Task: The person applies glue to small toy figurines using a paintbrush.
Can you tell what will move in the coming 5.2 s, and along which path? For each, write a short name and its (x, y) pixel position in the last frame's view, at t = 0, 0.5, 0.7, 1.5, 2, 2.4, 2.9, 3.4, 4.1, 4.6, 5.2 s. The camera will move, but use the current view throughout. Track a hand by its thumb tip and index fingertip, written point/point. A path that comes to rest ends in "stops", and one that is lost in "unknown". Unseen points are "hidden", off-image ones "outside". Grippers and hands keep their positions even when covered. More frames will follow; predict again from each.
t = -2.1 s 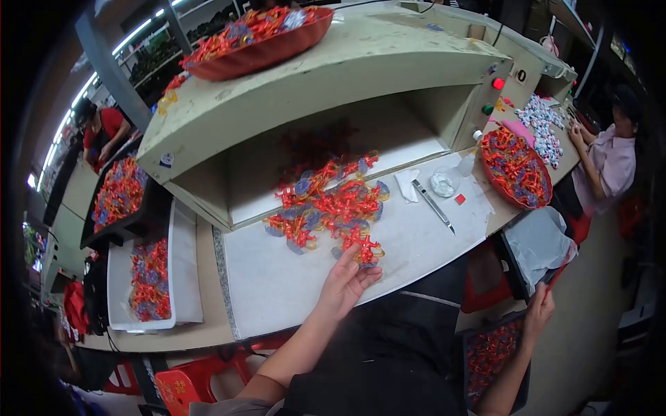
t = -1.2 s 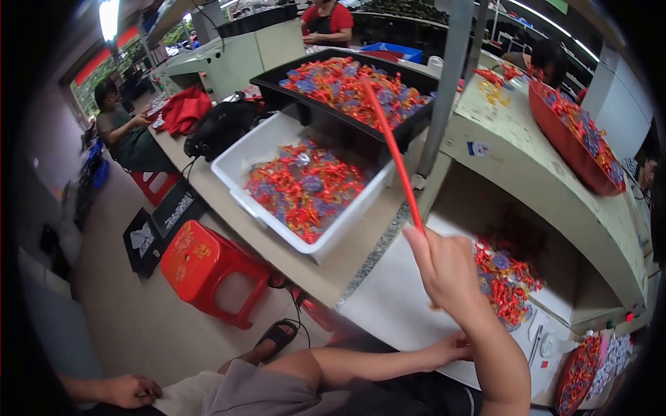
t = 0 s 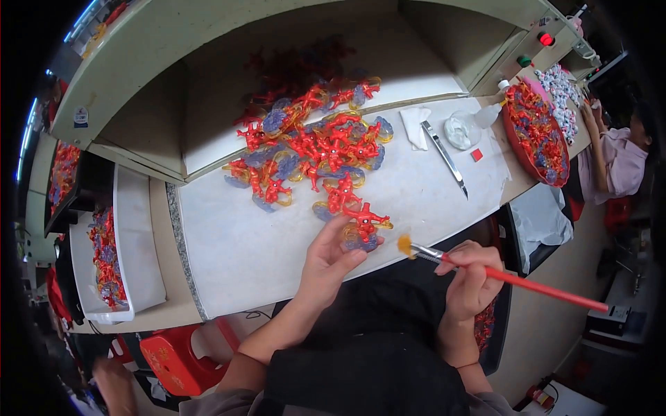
red-handled paintbrush: (505, 277) (493, 297) (495, 288) (496, 279) (494, 285) (498, 275) (484, 246) (455, 261) (536, 291) (527, 260) (490, 220)
red toy figurine with blue base: (364, 228) (368, 226) (369, 225) (368, 225) (369, 222) (368, 225) (369, 224) (402, 222) (410, 223) (425, 218) (431, 221)
left hand: (361, 251)/(355, 210) (365, 245)/(357, 208) (367, 244)/(359, 207) (371, 245)/(357, 208) (374, 242)/(356, 202) (376, 245)/(357, 205) (377, 245)/(362, 206) (404, 249)/(380, 192) (416, 253)/(390, 191) (429, 248)/(408, 192) (431, 246)/(428, 200)
right hand: (469, 263)/(459, 256) (413, 262)/(418, 261) (410, 255)/(412, 254) (415, 249)/(413, 251) (422, 244)/(420, 248) (424, 243)/(420, 245) (443, 223)/(441, 210) (425, 220)/(435, 209) (492, 268)/(475, 267) (502, 236)/(497, 225) (476, 219)/(478, 203)

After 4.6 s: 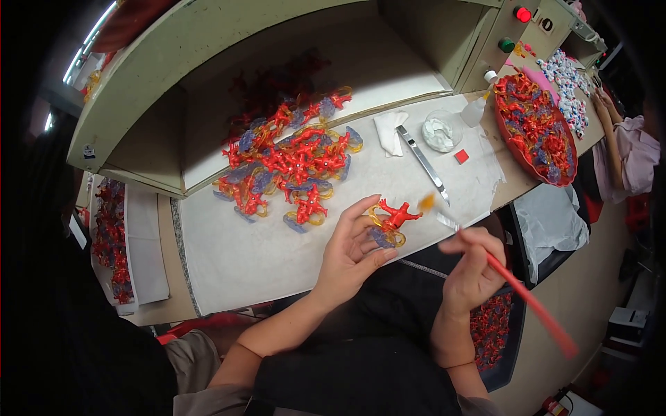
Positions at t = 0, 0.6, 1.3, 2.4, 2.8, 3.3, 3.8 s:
red-handled paintbrush: (505, 272) (476, 224) (429, 243) (460, 234) (449, 239) (434, 217) (434, 193)
red toy figurine with blue base: (390, 224) (405, 226) (400, 219) (373, 215) (397, 229) (404, 203) (413, 195)
black plastic tray: (59, 250) (59, 250) (59, 250) (59, 250) (59, 250) (59, 250) (83, 249)
left hand: (394, 256)/(373, 197) (405, 253)/(402, 204) (383, 221)/(393, 195) (376, 220)/(372, 188) (396, 240)/(393, 204) (371, 235)/(359, 194) (99, 300)/(102, 320)
right hand: (473, 243)/(467, 230) (459, 224)/(463, 205) (407, 233)/(416, 217) (439, 223)/(431, 218) (431, 229)/(427, 204) (407, 209)/(417, 176) (412, 201)/(425, 172)

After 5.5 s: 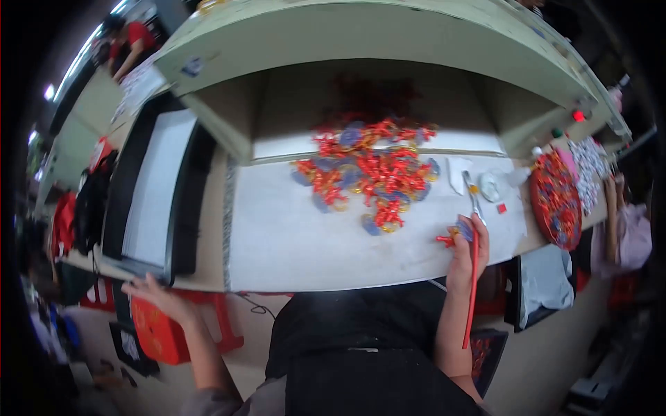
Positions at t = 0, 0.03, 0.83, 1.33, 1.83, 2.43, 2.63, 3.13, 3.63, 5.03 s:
red-handled paintbrush: (475, 265) (474, 265) (500, 311) (514, 311) (470, 286) (486, 295) (498, 325) (517, 326) (493, 335) (473, 304)
red toy figurine with blue base: (457, 233) (455, 233) (411, 253) (409, 257) (435, 264) (437, 259) (435, 256) (431, 257) (426, 256) (168, 193)
left hand: (151, 260)/(145, 258) (153, 270)/(135, 273) (419, 263)/(417, 224) (419, 266)/(416, 227) (421, 275)/(428, 236) (430, 271)/(433, 233) (430, 270)/(432, 232) (428, 271)/(428, 235) (417, 251)/(438, 252) (191, 207)/(186, 171)
right hand: (466, 239)/(480, 219) (462, 238)/(475, 217) (460, 281)/(456, 273) (468, 273)/(469, 265) (444, 254)/(448, 244) (475, 263)/(472, 255) (490, 309)/(467, 291) (507, 309)/(474, 304) (478, 305)/(457, 298) (467, 261)/(461, 251)

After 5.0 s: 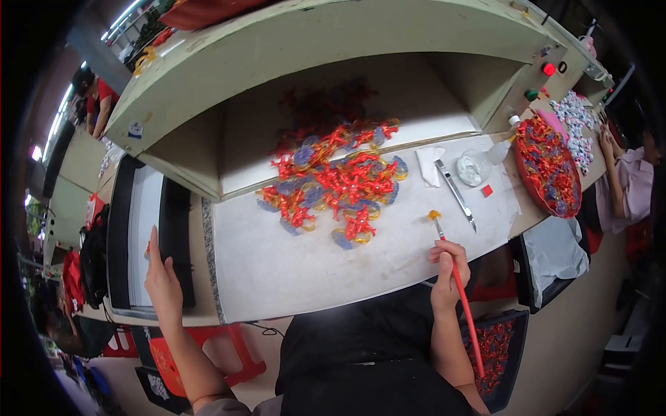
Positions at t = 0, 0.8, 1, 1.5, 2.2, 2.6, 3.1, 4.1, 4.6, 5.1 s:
red-handled paintbrush: (463, 296) (475, 274) (475, 267) (452, 237) (467, 236) (481, 228) (460, 220) (467, 239) (469, 234) (470, 223)
left hand: (167, 261)/(153, 230) (391, 268)/(396, 250) (396, 271)/(404, 252) (398, 274)/(404, 256) (403, 277)/(398, 276) (361, 254)/(364, 230) (381, 263)/(385, 245) (389, 280)/(387, 278) (399, 278)/(395, 280) (402, 271)/(400, 269)
right hand: (445, 252)/(438, 243) (428, 257)/(418, 256) (430, 254)/(418, 254) (412, 248)/(406, 248) (437, 245)/(421, 257) (442, 235)/(426, 247) (421, 238)/(407, 249) (421, 253)/(410, 258) (437, 245)/(424, 256) (436, 241)/(434, 240)

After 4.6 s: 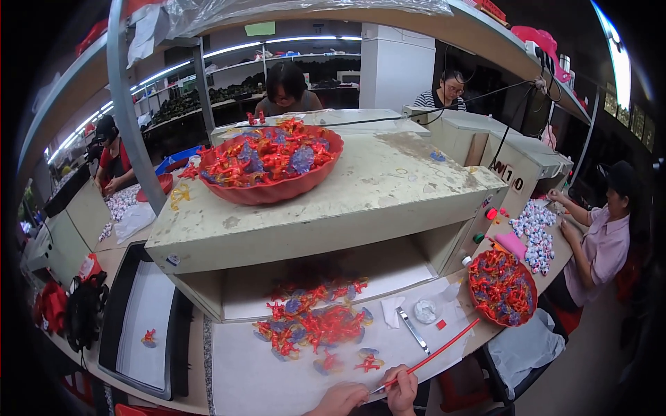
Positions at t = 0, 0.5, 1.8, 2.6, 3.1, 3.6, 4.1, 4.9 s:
red-handled paintbrush: (427, 359) (427, 351) outside (464, 273) (465, 265) (485, 276) (465, 267) (469, 265)
left hand: (367, 395)/(365, 397) (369, 390)/(369, 389) (357, 407)/(349, 407) (336, 385)/(339, 390) stops
right hand: (399, 370)/(389, 379) (398, 367)/(397, 366) (384, 415)/(386, 411) (438, 294)/(440, 297) (440, 284)/(439, 292) (454, 285)/(451, 294) (440, 290)/(440, 295) (448, 289)/(448, 295)

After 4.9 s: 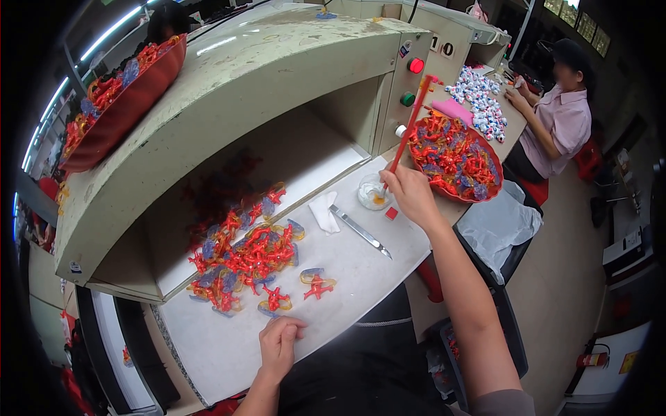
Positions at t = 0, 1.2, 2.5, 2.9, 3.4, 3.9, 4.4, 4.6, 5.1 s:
red-handled paintbrush: (406, 135) (450, 148) (519, 269) (517, 271) (505, 265) (493, 260) (460, 262) (449, 266) (408, 137)
metal craft knife: (360, 231) (360, 231) (368, 197) (361, 198) (350, 200) (352, 212) (368, 204) stops
red toy figurine with blue base: (316, 284) (316, 284) (316, 284) (316, 284) (316, 284) (316, 284) (316, 284) (322, 288) (309, 296)
left hand: (293, 324)/(301, 328) (324, 241)/(330, 229) (362, 216)/(373, 232) (358, 209)/(368, 225) (352, 213)/(364, 215) (352, 206)/(357, 206) (325, 286)/(321, 258) (324, 294)/(325, 263) (296, 281)/(320, 264)
right hand: (387, 170)/(390, 178) (408, 165)/(404, 173) (493, 261)/(478, 264) (488, 263)/(474, 266) unknown

